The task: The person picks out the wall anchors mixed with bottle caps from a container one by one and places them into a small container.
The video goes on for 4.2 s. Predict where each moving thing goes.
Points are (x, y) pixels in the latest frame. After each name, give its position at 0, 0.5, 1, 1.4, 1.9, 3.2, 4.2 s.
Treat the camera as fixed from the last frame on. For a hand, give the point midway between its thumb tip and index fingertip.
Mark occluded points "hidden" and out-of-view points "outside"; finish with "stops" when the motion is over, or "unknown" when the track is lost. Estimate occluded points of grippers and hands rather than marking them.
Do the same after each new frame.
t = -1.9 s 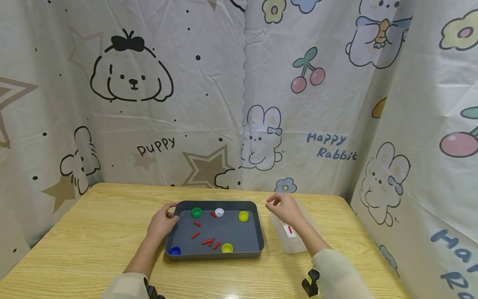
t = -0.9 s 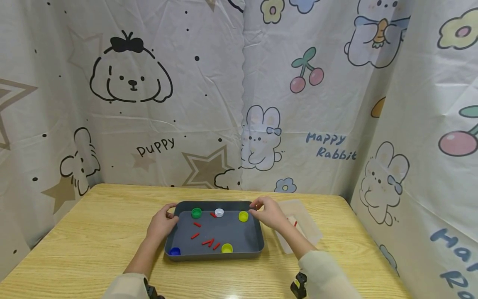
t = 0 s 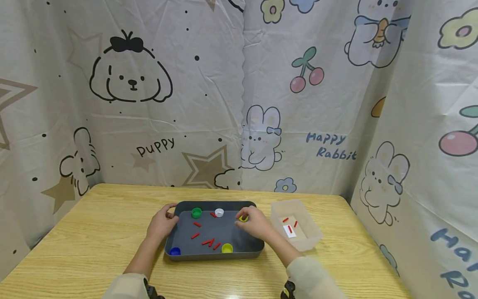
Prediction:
red wall anchor: (217, 246) (217, 246) (217, 246) (217, 246) (216, 246) (215, 243) (228, 227)
right hand: (235, 220) (227, 226) (223, 233) (219, 238) (216, 243) (217, 243) (229, 227)

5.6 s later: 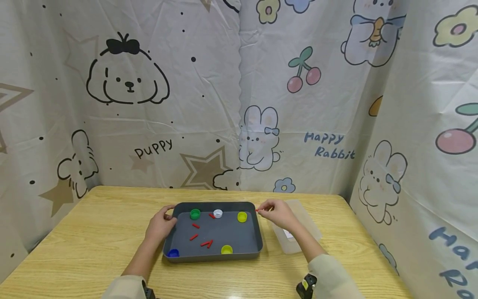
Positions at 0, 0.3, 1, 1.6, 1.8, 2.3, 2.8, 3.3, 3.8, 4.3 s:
red wall anchor: (258, 210) (265, 211) (280, 212) (288, 213) (291, 213) (283, 226) stops
right hand: (257, 210) (264, 210) (278, 213) (287, 213) (289, 213) (295, 210) (295, 208) (294, 208) (282, 205) (267, 202)

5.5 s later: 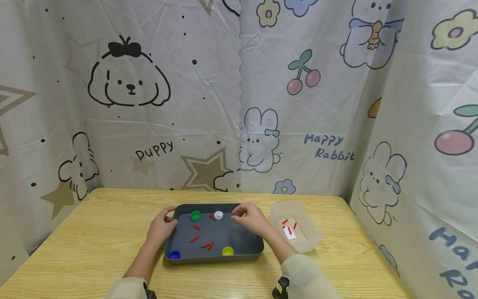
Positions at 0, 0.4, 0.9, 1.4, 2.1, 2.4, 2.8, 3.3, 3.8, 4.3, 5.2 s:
red wall anchor: (211, 246) (211, 246) (211, 246) (211, 246) (213, 243) (213, 242) (217, 235) (225, 227) (239, 218) (253, 212) (283, 208)
right hand: (232, 214) (225, 223) (217, 235) (212, 242) (212, 244) (212, 243) (216, 236) (224, 228) (236, 219) (250, 212) (280, 208)

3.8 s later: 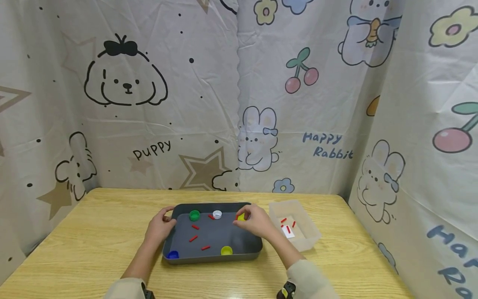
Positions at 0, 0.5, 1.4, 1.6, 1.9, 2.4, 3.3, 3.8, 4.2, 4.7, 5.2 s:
red wall anchor: (237, 218) (252, 212) (281, 207) (287, 209) (295, 211) (291, 222) stops
right hand: (235, 218) (249, 211) (278, 207) (285, 208) (292, 210) (296, 211) (292, 209) (289, 209) (285, 209) (278, 206) (269, 204)

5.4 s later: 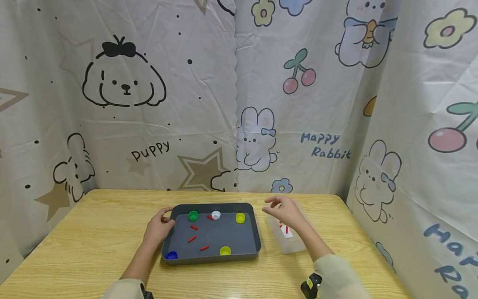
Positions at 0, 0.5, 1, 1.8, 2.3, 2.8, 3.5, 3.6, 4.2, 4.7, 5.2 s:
red wall anchor: (204, 248) (204, 248) (204, 248) (204, 248) (204, 248) (204, 248) (204, 248) (204, 247) (210, 239) (220, 226) (235, 218)
right hand: (263, 204) (252, 206) (240, 211) (216, 228) (207, 237) (204, 244) (205, 246) (206, 245) (211, 238) (221, 227) (235, 218)

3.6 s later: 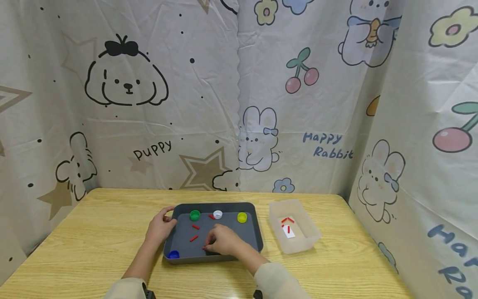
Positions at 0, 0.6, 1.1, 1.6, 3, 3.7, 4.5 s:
red wall anchor: (206, 247) (212, 238) (222, 226) (237, 218) (275, 205) (292, 208) (297, 210)
right hand: (208, 245) (213, 238) (223, 227) (237, 218) (275, 206) (291, 209) (295, 212)

